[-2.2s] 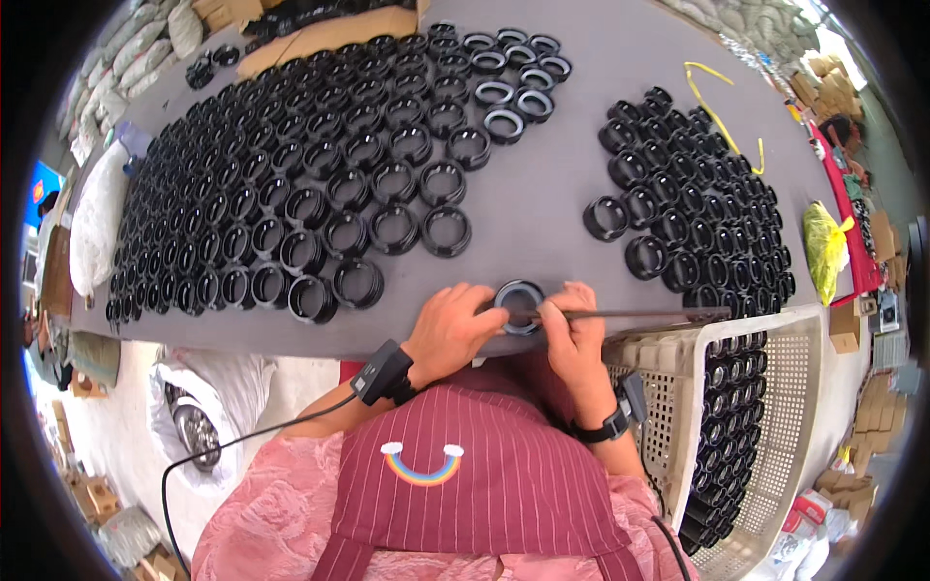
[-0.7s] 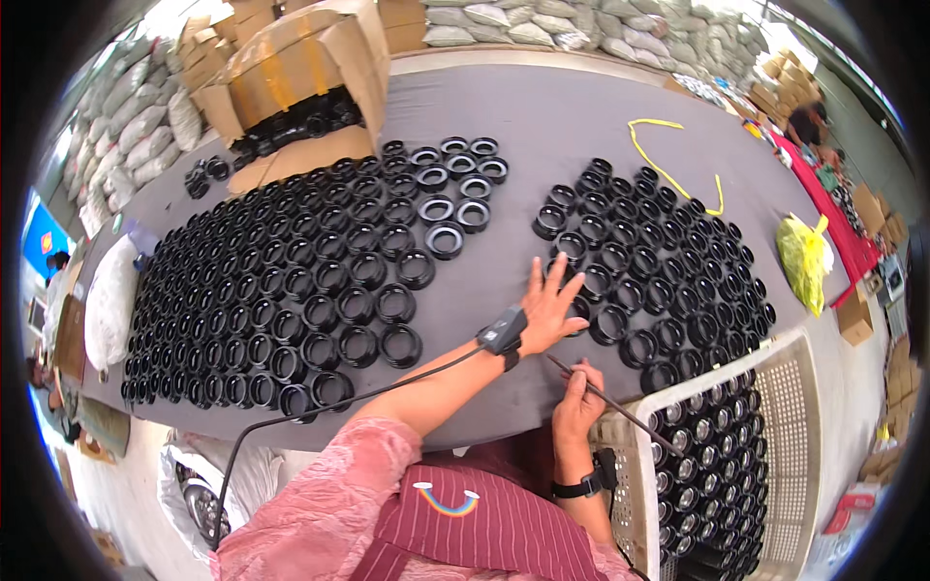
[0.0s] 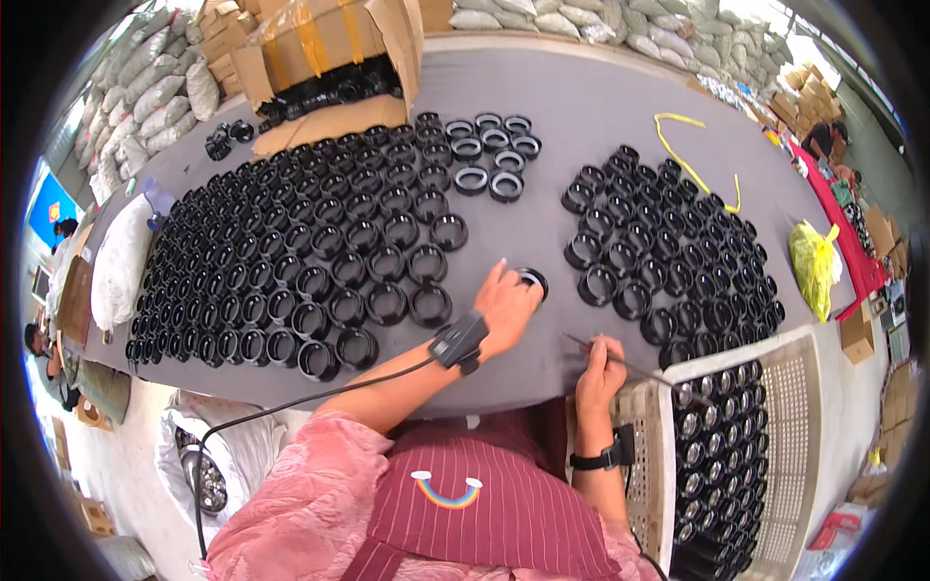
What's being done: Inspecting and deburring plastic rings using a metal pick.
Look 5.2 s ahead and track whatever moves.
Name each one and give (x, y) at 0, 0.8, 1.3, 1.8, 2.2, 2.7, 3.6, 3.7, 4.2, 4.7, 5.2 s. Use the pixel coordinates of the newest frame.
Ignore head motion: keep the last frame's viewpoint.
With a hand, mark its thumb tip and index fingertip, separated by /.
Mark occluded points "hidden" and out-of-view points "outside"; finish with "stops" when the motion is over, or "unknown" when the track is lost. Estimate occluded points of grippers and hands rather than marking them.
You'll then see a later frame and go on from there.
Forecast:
long metal pick: (639, 370) (598, 379) (595, 372) (633, 398) (636, 418) (625, 407) (620, 352) (611, 351) (573, 384) (598, 364) (591, 370)
black plastic ring: (529, 286) (500, 368) (503, 367) (514, 362) (564, 328) (617, 332) stops
black plastic ring: (471, 180) (471, 180) (471, 180) (471, 180) (471, 180) (471, 180) (490, 335) (489, 350) (488, 356) stops
black plastic ring: (506, 186) (506, 186) (506, 186) (506, 186) (506, 186) (506, 186) (548, 333) (553, 315) stops
left hand: (520, 305)/(526, 296) (484, 393)/(485, 378) (487, 392)/(487, 378) (502, 380)/(498, 370) (547, 315)/(536, 300) (552, 251)/(549, 224) (496, 362)/(524, 334) (487, 384)/(509, 350) (477, 383)/(474, 364) (479, 385)/(477, 366) (482, 385)/(481, 370)
right hand: (596, 342)/(588, 343) (523, 380)/(525, 384) (536, 355)/(537, 360) (581, 380)/(572, 389) (572, 409)/(568, 416) (567, 403)/(562, 411) (573, 356)/(561, 362) (571, 341)/(558, 347) (504, 374)/(504, 372) (523, 361)/(519, 364) (516, 347)/(520, 347)

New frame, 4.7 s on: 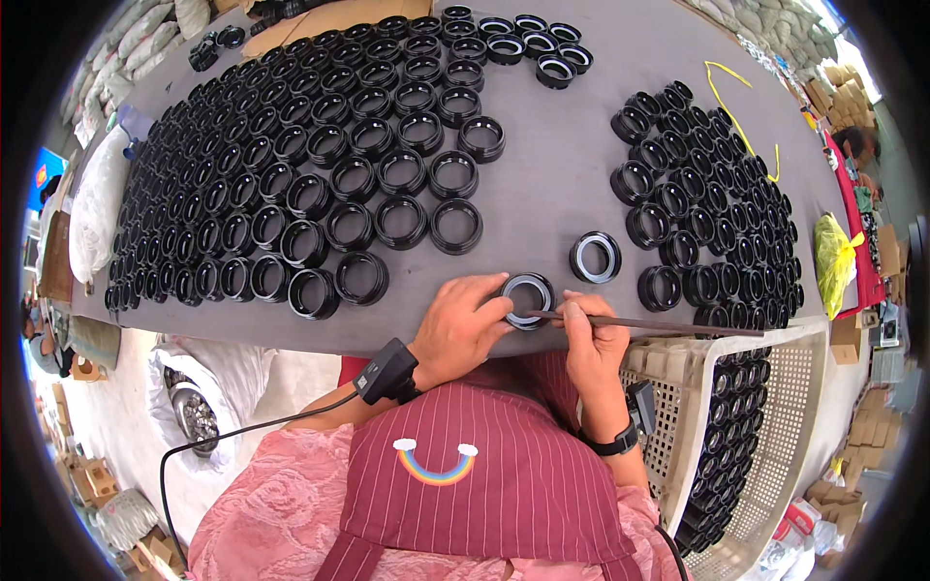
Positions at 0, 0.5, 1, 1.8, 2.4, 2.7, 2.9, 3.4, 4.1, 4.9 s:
long metal pick: (645, 324) (640, 331) (605, 349) (655, 381) (652, 360) (655, 372) (641, 364) (643, 323) (644, 372) (644, 385)
black plastic ring: (526, 301) (527, 300) (528, 306) (594, 301) (624, 279) stops
black plastic ring: (594, 257) (594, 257) (594, 257) (594, 257) (588, 241) (535, 326) (532, 325) (541, 331) (540, 337) (542, 300)
left hand: (506, 329)/(506, 307) (510, 330)/(511, 312) (515, 336)/(513, 277) (579, 326)/(597, 276) (569, 264)/(600, 214) (508, 346)/(550, 305) (501, 359)/(519, 333) (515, 351)/(528, 311) (533, 368)/(525, 331) (541, 329)/(538, 265)
right hand: (562, 308)/(557, 310) (557, 291)/(562, 292) (536, 306)/(537, 305) (613, 345)/(605, 341) (611, 320)/(603, 315) (597, 340)/(587, 340) (581, 338)/(573, 340) (564, 334)/(567, 341) (565, 326)/(571, 326) (596, 347)/(593, 339)

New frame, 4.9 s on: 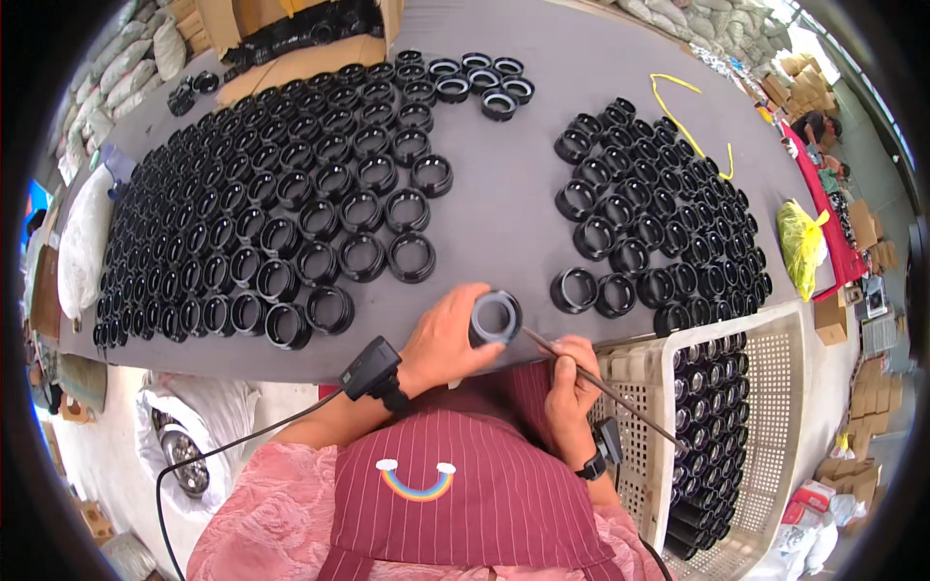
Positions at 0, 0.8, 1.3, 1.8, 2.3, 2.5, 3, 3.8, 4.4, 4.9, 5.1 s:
long metal pick: (604, 388) (616, 374) (622, 312) (618, 303) (618, 294) (619, 295) (622, 285) (625, 325) (606, 377) (619, 339) (617, 357)
black plastic ring: (594, 237) (594, 237) (583, 181) (580, 171) stops
black plastic ring: (574, 290) (574, 290) (599, 255) (612, 242) stops
black plastic ring: (494, 317) (554, 253) (580, 224) (585, 205) stops
black plastic ring: (498, 105) (498, 105) (498, 105) (498, 105) (490, 115) (493, 115) (508, 150) (558, 268) (517, 338) stops
black plastic ring: (452, 89) (452, 89) (452, 89) (452, 89) hidden hidden hidden (495, 224) stops
black plastic ring: (517, 90) (517, 90) (517, 90) (517, 90) (517, 90) (529, 96) (501, 120) (556, 208) stops
black plastic ring: (484, 80) (484, 80) (484, 80) (484, 80) (484, 83) (494, 85) (459, 118) (509, 188) stops
left hand: (499, 345)/(489, 286) (540, 283)/(588, 246) (558, 253)/(600, 207) (564, 173)/(585, 135) (486, 112)/(499, 91) (490, 114)/(511, 102) (473, 154)/(495, 152) (517, 280)/(541, 274) (486, 368)/(500, 341) (488, 360)/(495, 349) (489, 359)/(497, 346)
right hand: (553, 357)/(549, 350) (558, 346)/(549, 343) (572, 270)/(561, 269) (584, 263)/(575, 260) (575, 264)/(565, 265) (574, 263)/(563, 266) (577, 257)/(565, 261) (582, 294)/(574, 297) (551, 357)/(543, 356) (546, 342)/(544, 350) (546, 328)/(546, 331)

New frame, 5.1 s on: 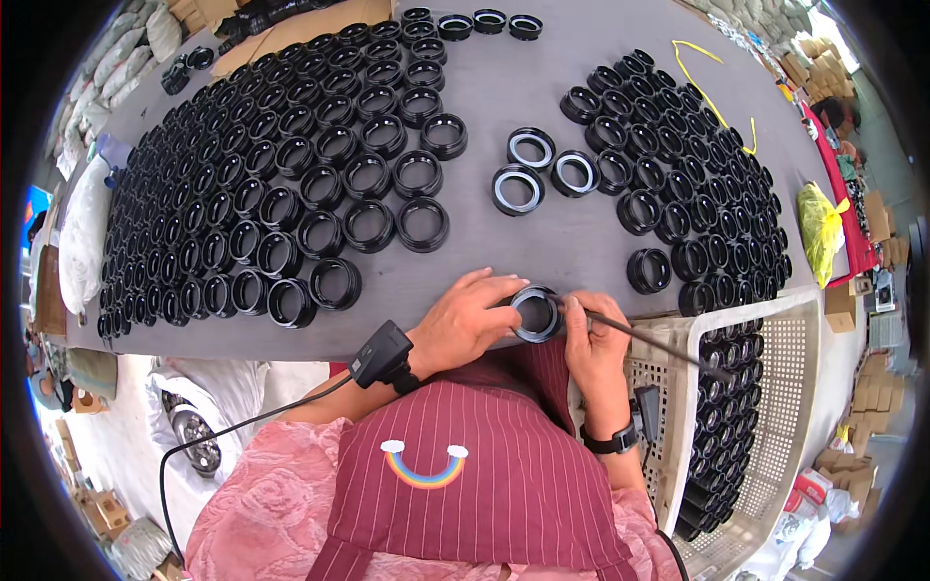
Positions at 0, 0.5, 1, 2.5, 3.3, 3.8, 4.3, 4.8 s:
long metal pick: (642, 337) (675, 383) (559, 320) (611, 346) (643, 337) (640, 366) (657, 380) (596, 339)
black plastic ring: (535, 314) (551, 306) (618, 252) stops
black plastic ring: (517, 190) (517, 190) (517, 190) (503, 309) (508, 294) (577, 245) stops
black plastic ring: (574, 173) (574, 173) (574, 173) (574, 173) (574, 173) (579, 177) (515, 278) (489, 309)
left hand: (507, 333)/(516, 320) (524, 306)/(523, 296) (546, 239)/(535, 224) (483, 338)/(487, 322) (508, 324)/(500, 260) (587, 196)/(593, 150) (500, 297)/(527, 243) (468, 340)/(473, 324)
right hand: (569, 303)/(568, 306) (604, 341)/(592, 350) (551, 370)/(561, 385) (539, 304)/(542, 306) (583, 323)/(572, 330) (572, 362)/(568, 370) (599, 360)/(591, 362) (516, 327)/(514, 330)

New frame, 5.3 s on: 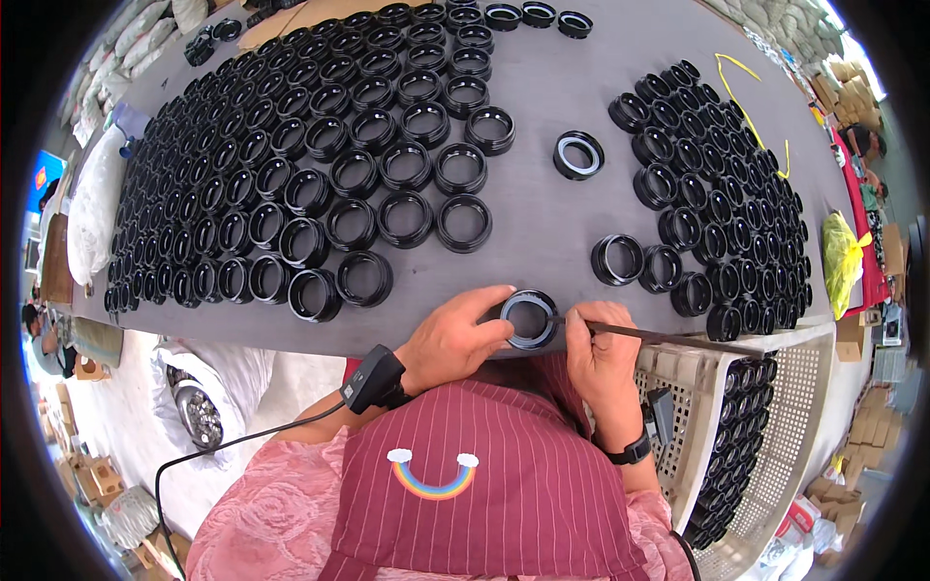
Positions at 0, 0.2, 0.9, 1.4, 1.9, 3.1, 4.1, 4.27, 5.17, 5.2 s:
long metal pick: (660, 336) (629, 350) (666, 367) (654, 366) (668, 384) (655, 356) (597, 367) (623, 396) (652, 360) (651, 362)
black plastic ring: (618, 259) (618, 259) (618, 259) (654, 243) stops
black plastic ring: (529, 318) (530, 319) (622, 206) stops
black plastic ring: (578, 154) (578, 154) (578, 154) (578, 154) (571, 223) (549, 336) (550, 340) (548, 341) (639, 115) (635, 115)
left hand: (502, 346)/(508, 330) (506, 345)/(507, 331) (543, 257)/(530, 229) (621, 255)/(642, 192) (553, 245)/(575, 201) (522, 359)/(528, 339) (530, 367)/(536, 326) (535, 371)/(545, 306) (627, 127)/(610, 97) (620, 116)/(605, 86)
right hand: (571, 315)/(574, 318) (549, 312)/(552, 318) (597, 362)/(592, 372) (584, 371)/(580, 379) (602, 373)/(595, 380) (569, 349)/(568, 352) (559, 351)/(560, 352) (562, 342)/(564, 337) (575, 321)/(573, 322) (574, 326)/(572, 326)

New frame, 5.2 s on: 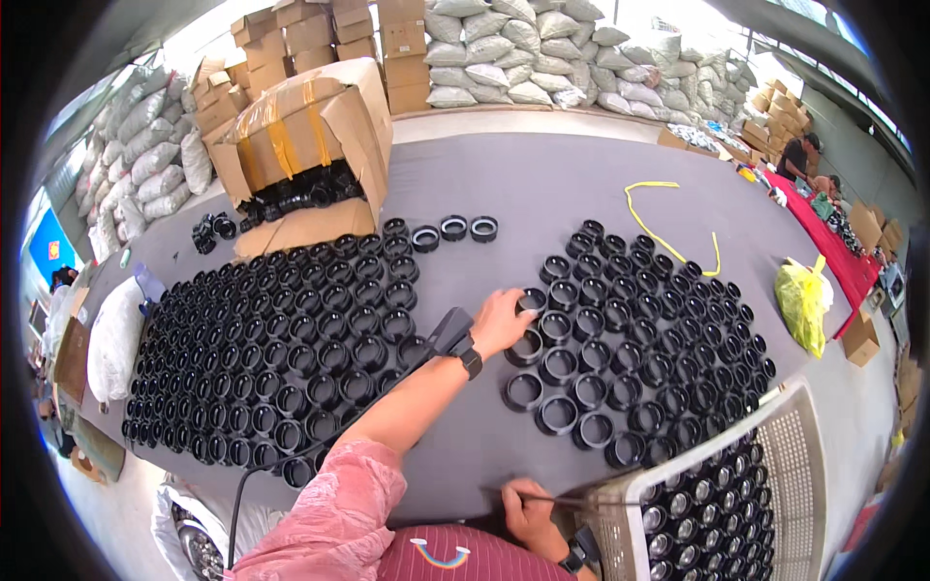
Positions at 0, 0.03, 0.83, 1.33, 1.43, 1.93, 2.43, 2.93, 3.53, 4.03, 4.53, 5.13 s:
long metal pick: (584, 501) (583, 503) (497, 501) (533, 517) (554, 521) (573, 480) (579, 475) (579, 477) (578, 482) (581, 489) (552, 510) (551, 471)
black plastic ring: (424, 238) (424, 238) hidden hidden hidden (457, 405) (466, 458) (468, 449) (471, 436) (456, 496) stops
black plastic ring: (453, 228) (453, 228) (450, 223) (449, 237) (450, 256) (450, 316) (450, 406) (450, 380) (477, 374) stops
black plastic ring: (484, 228) (484, 228) (479, 230) (481, 248) (486, 265) (486, 339) stops
left hand: (529, 313)/(514, 288) (522, 304)/(508, 279) (473, 253)/(467, 222) (480, 266)/(472, 255) (482, 283)/(472, 272) (488, 371)/(482, 348) (479, 471)/(477, 433) (482, 461)/(485, 424) (492, 453)/(495, 419) (471, 513)/(484, 465) (458, 514)/(447, 495) (462, 515)/(449, 502)
right hand: (504, 486)/(504, 486) (503, 489)/(503, 490) (503, 492)/(502, 493) (509, 500)/(507, 500) (507, 498)/(506, 498) (513, 473)/(510, 476) (525, 468)/(519, 473) (527, 467)/(519, 470) (523, 473)/(516, 475) (531, 480)/(523, 482) (488, 493)/(486, 489) (493, 489)/(495, 491)

